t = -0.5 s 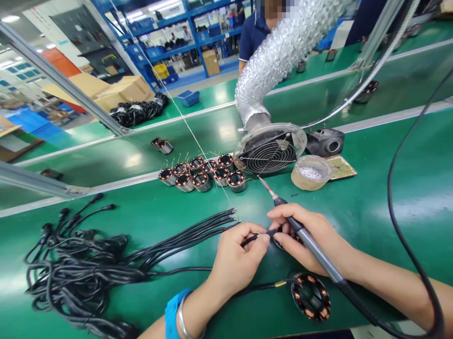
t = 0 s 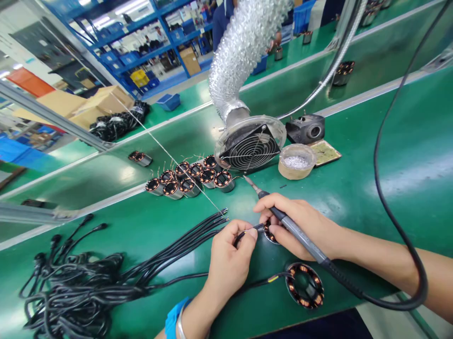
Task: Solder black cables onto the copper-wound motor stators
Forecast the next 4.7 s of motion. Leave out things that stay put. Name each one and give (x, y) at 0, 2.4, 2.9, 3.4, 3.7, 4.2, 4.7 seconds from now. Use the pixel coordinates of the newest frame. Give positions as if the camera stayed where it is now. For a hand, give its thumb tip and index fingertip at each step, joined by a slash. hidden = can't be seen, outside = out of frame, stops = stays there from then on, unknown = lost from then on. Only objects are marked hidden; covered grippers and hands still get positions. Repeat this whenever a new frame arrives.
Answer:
gray and black soldering iron: (289, 223) hidden hidden hidden (224, 197) (303, 222) (298, 219)
copper-wound stator: (305, 285) hidden (192, 132) (183, 138) (171, 141) stops
copper-wound stator: (273, 231) hidden hidden (180, 128) (180, 134) stops
copper-wound stator: hidden (159, 190) (159, 190) (162, 190) (158, 190) (203, 214) (258, 226)
copper-wound stator: hidden (175, 180) (175, 180) (175, 180) (169, 182) (220, 219) (246, 206)
black cable: (251, 285) hidden (124, 149) stops
black cable: (180, 278) hidden (130, 145) stops
left hand: (254, 228)/(254, 238) outside (110, 164)/(111, 158) (165, 177)/(158, 183) (159, 183)/(152, 186) (200, 211)/(192, 224) (252, 231)/(239, 230)

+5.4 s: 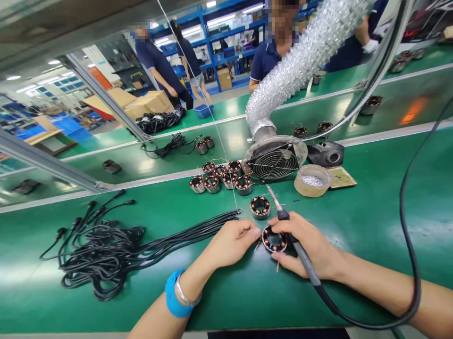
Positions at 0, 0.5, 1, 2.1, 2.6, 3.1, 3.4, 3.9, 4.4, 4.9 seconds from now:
gray and black soldering iron: (297, 247) (300, 258) (300, 255) hidden hidden (299, 252) (303, 255) (308, 245) (295, 243) (296, 247)
copper-wound stator: (275, 239) (284, 250) (283, 251) hidden hidden (286, 253) (286, 253) (288, 251) (286, 245) (283, 243)
black cable: hidden hidden (178, 244) (139, 267) (123, 278) (139, 284) (180, 271) (174, 265) (171, 269) (175, 267)
thin silver solder wire: (221, 146) (221, 146) (221, 146) (221, 146) (186, 129) (195, 212) (209, 138) stops
left hand: (261, 231)/(253, 245) (264, 246)/(257, 251) (266, 249)/(254, 255) (221, 245)/(225, 248) (153, 218)/(153, 223) (200, 272)/(202, 281) (268, 256)/(264, 252) (270, 250)/(258, 256) (262, 237)/(261, 258) (261, 238)/(264, 239)
right hand: (278, 251)/(273, 234) (287, 257)/(275, 242) (285, 258)/(277, 241) unknown

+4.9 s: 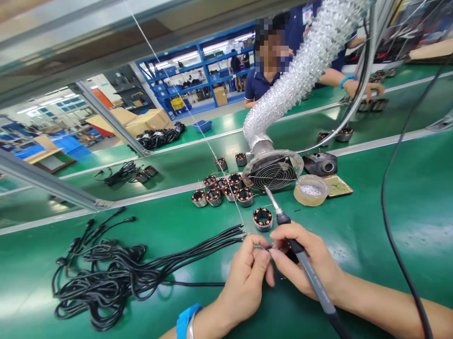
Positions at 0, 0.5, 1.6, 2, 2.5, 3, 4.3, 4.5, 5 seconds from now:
gray and black soldering iron: (302, 257) (300, 262) (312, 249) (304, 248) (349, 235) (344, 237) (347, 254) (312, 255) (308, 260)
black cable: (188, 283) (184, 283) (189, 270) (192, 268) (195, 270) stops
left hand: (267, 250)/(270, 252) (268, 248)/(269, 260) (270, 239)/(263, 248) (270, 239)/(263, 251) (269, 239)/(263, 251) (269, 239)/(264, 252) (268, 240)/(263, 253) (269, 241)/(266, 257) (270, 245)/(267, 260)
right hand: (276, 250)/(272, 241) (273, 252)/(267, 243) (286, 242)/(282, 232) (282, 238)/(275, 235) (317, 231)/(307, 228) (309, 234)/(304, 233) (312, 244)/(299, 225) (284, 240)/(271, 235) (282, 243)/(272, 243)

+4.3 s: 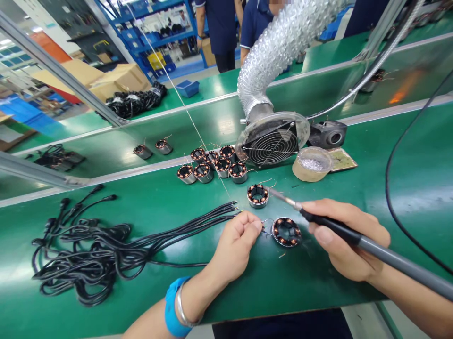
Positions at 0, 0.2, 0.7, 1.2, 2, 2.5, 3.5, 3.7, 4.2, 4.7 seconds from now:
gray and black soldering iron: (362, 242) (315, 239) (309, 244) (306, 233) (377, 242) (374, 244) (382, 264) (384, 264) (312, 253) (318, 266)
copper-wound stator: (286, 232) (282, 235) (278, 234) (283, 231) (289, 232) (289, 232) (289, 232) (289, 232) (282, 241) (283, 231)
left hand: (262, 220)/(256, 232) (263, 221)/(259, 236) (264, 225)/(260, 240) (263, 223)/(260, 237) (261, 226)/(262, 240) (263, 226)/(260, 243) (263, 227)/(261, 242) (263, 227)/(261, 242) (265, 228)/(261, 248) (266, 231)/(264, 249)
right hand: (315, 226)/(304, 207) (281, 222)/(268, 217) (279, 225)/(268, 226) (281, 222)/(273, 213) (334, 232)/(319, 228) (328, 235)/(317, 231) (333, 250)/(317, 241) (334, 249)/(318, 240) (281, 232)/(269, 229) (283, 239)/(274, 240)

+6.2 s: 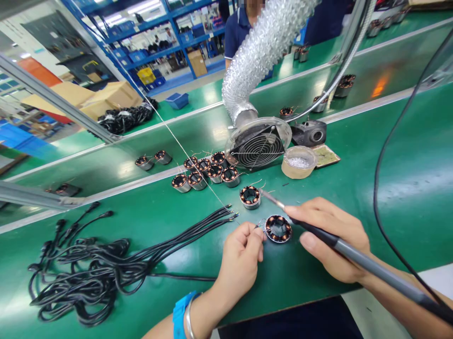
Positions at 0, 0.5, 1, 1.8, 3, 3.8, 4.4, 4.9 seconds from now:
gray and black soldering iron: (338, 245) (361, 243) (360, 267) (351, 201) (297, 238) (287, 247) (300, 225) (293, 228)
copper-wound stator: (278, 230) (278, 230) (278, 230) (278, 230) (275, 231) (288, 261) (299, 287) (299, 287)
copper-wound stator: (250, 197) (250, 197) (250, 197) (250, 197) (250, 197) (250, 197) (270, 213) (273, 224)
black cable: (177, 277) (180, 275) (180, 274) (177, 275) (173, 273) (177, 281) (217, 318) (217, 318)
thin silver solder wire: (180, 148) (180, 148) (180, 148) (180, 148) (180, 148) (163, 163) (184, 142) (184, 142)
left hand: (263, 225)/(264, 242) (263, 226)/(264, 243) (263, 227)/(261, 247) (263, 227)/(262, 247) (265, 233)/(269, 238) (259, 242)/(271, 257) (245, 206)/(250, 218) (256, 219)/(246, 229)
right hand: (304, 230)/(287, 214) (320, 239)/(305, 233) (320, 256)/(300, 249) (321, 186)/(317, 173) (272, 228)/(266, 224) (274, 231)/(262, 236) (274, 236)/(277, 209) (279, 232)/(269, 215)

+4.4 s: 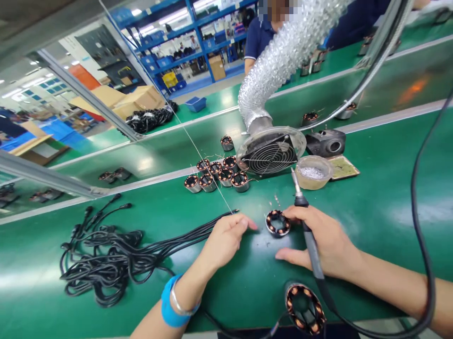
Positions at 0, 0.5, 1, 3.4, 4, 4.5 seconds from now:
copper-wound stator: (277, 223) (280, 235) (280, 236) hidden hidden (282, 238)
thin silver solder wire: (195, 146) (195, 146) (195, 146) (162, 179) (207, 147) (201, 148)
left hand: (252, 213)/(257, 225) (263, 227)/(252, 236) (268, 237)/(256, 244) (169, 231)/(169, 236) (207, 205)/(204, 210) unknown
right hand: (280, 248)/(285, 220) (286, 244)/(276, 225) (286, 244)/(276, 227) unknown

